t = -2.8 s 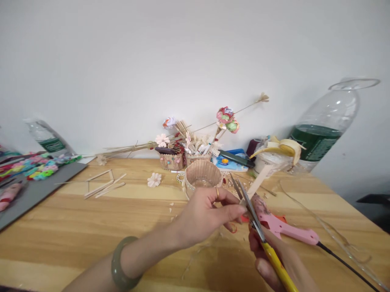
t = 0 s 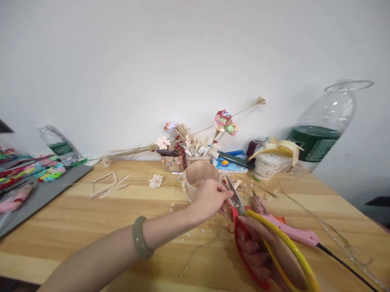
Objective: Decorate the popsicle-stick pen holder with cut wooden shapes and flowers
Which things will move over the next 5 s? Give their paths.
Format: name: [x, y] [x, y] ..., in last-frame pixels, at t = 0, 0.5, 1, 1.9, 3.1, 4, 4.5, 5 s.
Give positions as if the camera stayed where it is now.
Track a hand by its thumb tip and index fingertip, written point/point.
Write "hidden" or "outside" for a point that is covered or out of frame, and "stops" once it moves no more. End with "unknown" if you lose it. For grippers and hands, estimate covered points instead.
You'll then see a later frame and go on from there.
scissors with yellow and red handles: [246, 213] [242, 213] [261, 207] [292, 220] hidden [245, 217] [242, 219] [245, 222]
small wooden petal piece: hidden hidden hidden [243, 212] [226, 188] [226, 186] [227, 192] [225, 195]
left hand: [233, 192]/[232, 203] [232, 195]/[232, 203] [232, 206]/[230, 211] [245, 211]/[239, 215] [226, 186]/[222, 193] [226, 183]/[225, 186] [228, 190]/[224, 191] [225, 195]/[223, 194]

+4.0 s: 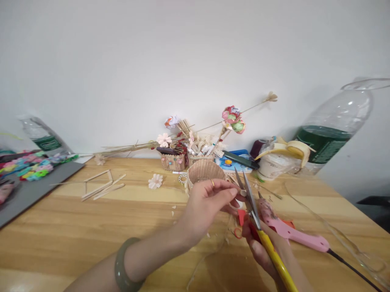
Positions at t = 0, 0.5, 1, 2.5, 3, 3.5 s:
scissors with yellow and red handles: [258, 225] [255, 227] [258, 230] [284, 208] [280, 209] [285, 193]
small wooden petal piece: [243, 193] [242, 199] [240, 202] [239, 206] [240, 205] [242, 203]
left hand: [243, 190]/[240, 192] [244, 198]/[238, 198] [240, 203]/[238, 202] [243, 209]/[243, 204] [243, 207]/[241, 205] [246, 207]/[245, 199]
right hand: [237, 242]/[241, 240] [238, 236]/[233, 228] [238, 246]/[239, 240] [241, 207]/[248, 207] [240, 205]/[248, 207] [241, 201]/[251, 203]

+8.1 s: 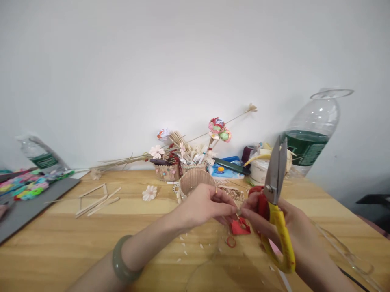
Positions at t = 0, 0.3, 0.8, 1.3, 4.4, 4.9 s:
scissors with yellow and red handles: [272, 200] [270, 199] [269, 191] [278, 187] hidden [251, 229]
small wooden petal piece: [238, 213] [238, 213] [238, 209] [249, 206] hidden hidden
left hand: [240, 213]/[238, 215] [239, 212]/[237, 213] [244, 211]/[238, 209] [252, 206]/[247, 205] [233, 214]/[223, 207] [242, 213]/[226, 210]
right hand: [236, 211]/[247, 213] [235, 212]/[245, 210] [236, 205]/[246, 208] [249, 203]/[253, 201] unknown

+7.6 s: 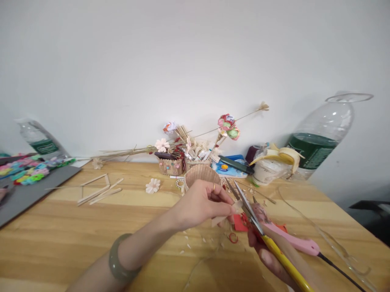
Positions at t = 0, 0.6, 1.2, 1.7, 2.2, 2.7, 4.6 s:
scissors with yellow and red handles: [260, 230] [255, 225] [256, 225] [251, 226] [255, 223] [256, 222] [251, 224]
flat pale wooden strip: [227, 213] [230, 204] [227, 201] [220, 193] [223, 187] [222, 183] [238, 175]
left hand: [237, 212]/[232, 210] [235, 191]/[232, 197] [237, 195]/[233, 206] [235, 195]/[227, 200] [238, 192]/[226, 187] [229, 180]/[221, 187] [238, 192]/[228, 198]
right hand: [257, 234]/[252, 242] [239, 234]/[239, 236] [239, 235]/[235, 230] [232, 241]/[238, 244] [234, 232]/[245, 244] [244, 228]/[243, 242] [240, 235]/[229, 226]

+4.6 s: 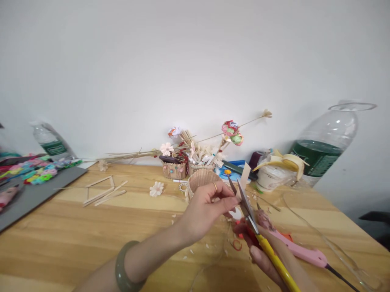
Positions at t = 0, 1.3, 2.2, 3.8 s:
left hand: [243, 197]/[233, 203] [248, 206]/[238, 207] [245, 203]/[237, 207] [238, 207]/[230, 216]
right hand: [244, 241]/[233, 232] [240, 241]/[240, 243] [235, 243]/[241, 247] [235, 244]/[243, 253]

